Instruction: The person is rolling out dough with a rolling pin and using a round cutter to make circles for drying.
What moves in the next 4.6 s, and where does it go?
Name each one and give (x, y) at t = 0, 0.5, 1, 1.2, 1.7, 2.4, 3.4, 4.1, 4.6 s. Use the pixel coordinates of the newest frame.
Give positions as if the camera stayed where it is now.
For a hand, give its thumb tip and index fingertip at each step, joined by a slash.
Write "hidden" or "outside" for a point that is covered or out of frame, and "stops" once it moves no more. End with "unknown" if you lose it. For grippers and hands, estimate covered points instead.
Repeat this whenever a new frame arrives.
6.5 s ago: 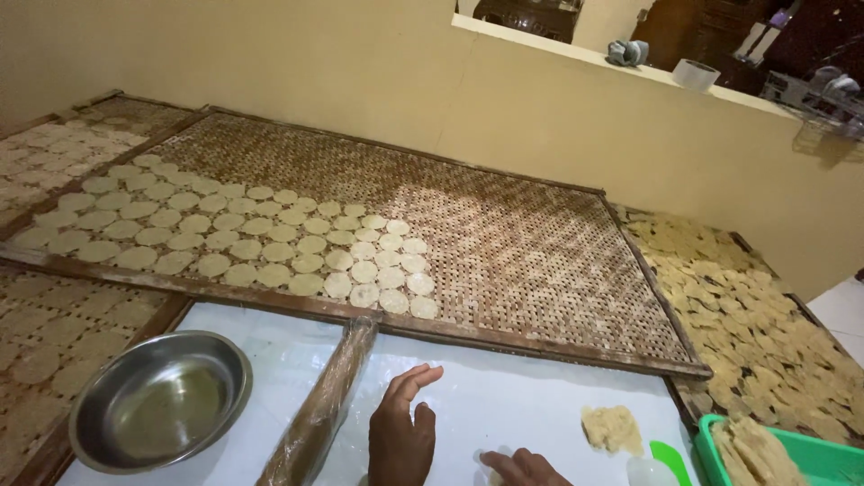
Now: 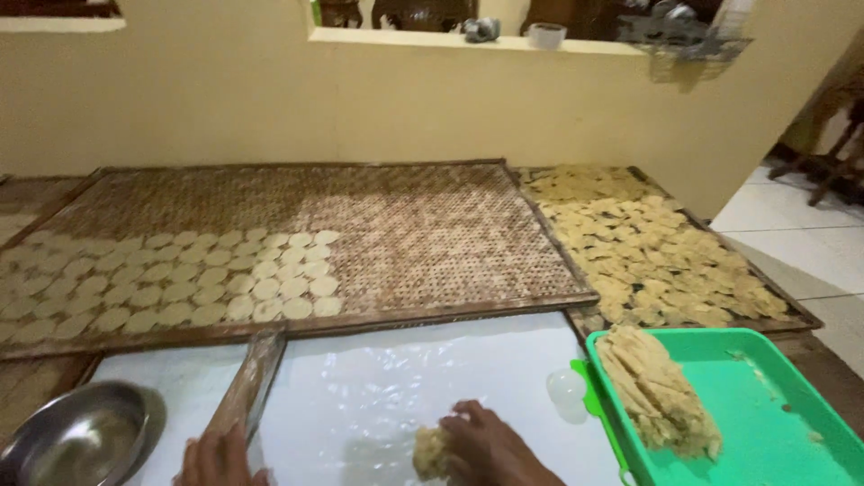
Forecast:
plastic-wrapped wooden rolling pin: (240, 409) (239, 419) (411, 459) (421, 454) (414, 445) (418, 422) (419, 435) (410, 417) (420, 461)
small piece of yellow dough: (432, 452) (445, 449) (449, 429) (450, 422) (450, 432) (451, 446) (453, 461) (444, 439) (445, 449)
left hand: (262, 470)/(240, 426) (230, 457)/(233, 405) (423, 468)/(439, 428) (440, 460)/(429, 421) (426, 418)/(408, 378) (415, 377)/(402, 331) (433, 407)/(408, 365) (426, 389)/(406, 343) (406, 478)/(410, 420)
right hand: (451, 461)/(443, 427) (476, 429)/(458, 388) (492, 474)/(464, 422) (474, 470)/(467, 421) (466, 413)/(460, 381) (458, 368)/(448, 341) (465, 399)/(459, 366) (450, 390)/(446, 354) (499, 483)/(476, 424)

